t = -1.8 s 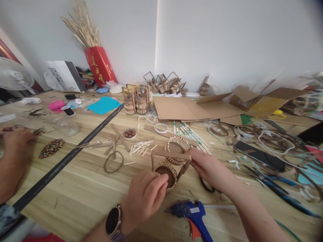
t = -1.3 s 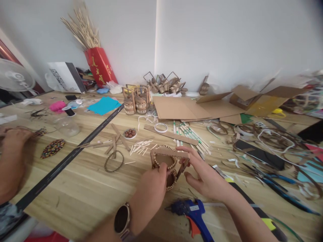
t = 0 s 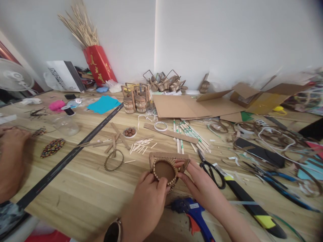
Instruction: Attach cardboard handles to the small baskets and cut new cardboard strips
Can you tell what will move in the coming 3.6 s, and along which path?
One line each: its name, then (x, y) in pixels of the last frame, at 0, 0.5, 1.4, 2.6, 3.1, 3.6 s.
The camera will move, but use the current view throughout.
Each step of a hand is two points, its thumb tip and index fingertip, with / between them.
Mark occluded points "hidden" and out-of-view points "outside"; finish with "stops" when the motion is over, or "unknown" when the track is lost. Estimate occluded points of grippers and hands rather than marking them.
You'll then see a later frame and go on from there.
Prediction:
left hand: (162, 185)/(165, 189) (160, 189)/(162, 193) (161, 194)/(154, 163) (166, 194)/(160, 165) (168, 197)/(161, 164) (166, 200)/(154, 159)
right hand: (179, 171)/(174, 169) (179, 172)/(173, 169) (164, 193)/(162, 184) (165, 191)/(165, 195) (166, 189)/(165, 194) (187, 193)/(180, 189)

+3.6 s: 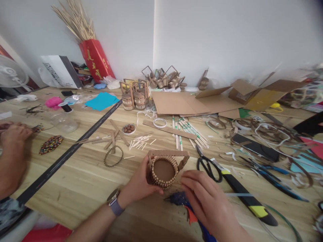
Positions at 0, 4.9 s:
small woven basket with cardboard handle: (164, 175) (138, 114)
left hand: (165, 194)/(154, 154) (173, 108)/(173, 108)
right hand: (186, 186)/(179, 182) (200, 147)/(199, 148)

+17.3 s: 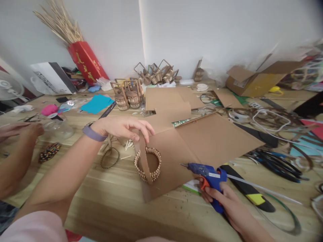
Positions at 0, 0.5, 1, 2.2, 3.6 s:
blue hot glue gun: (210, 176) (204, 181) (208, 182) (194, 170) hidden
left hand: (142, 148)/(145, 140) (137, 151)/(148, 130) (155, 153)/(157, 147) (158, 153)/(160, 155) (159, 157)/(163, 158)
right hand: (203, 183)/(204, 190) (198, 189)/(195, 195) (200, 186)/(196, 195) (184, 178)/(186, 183) unknown

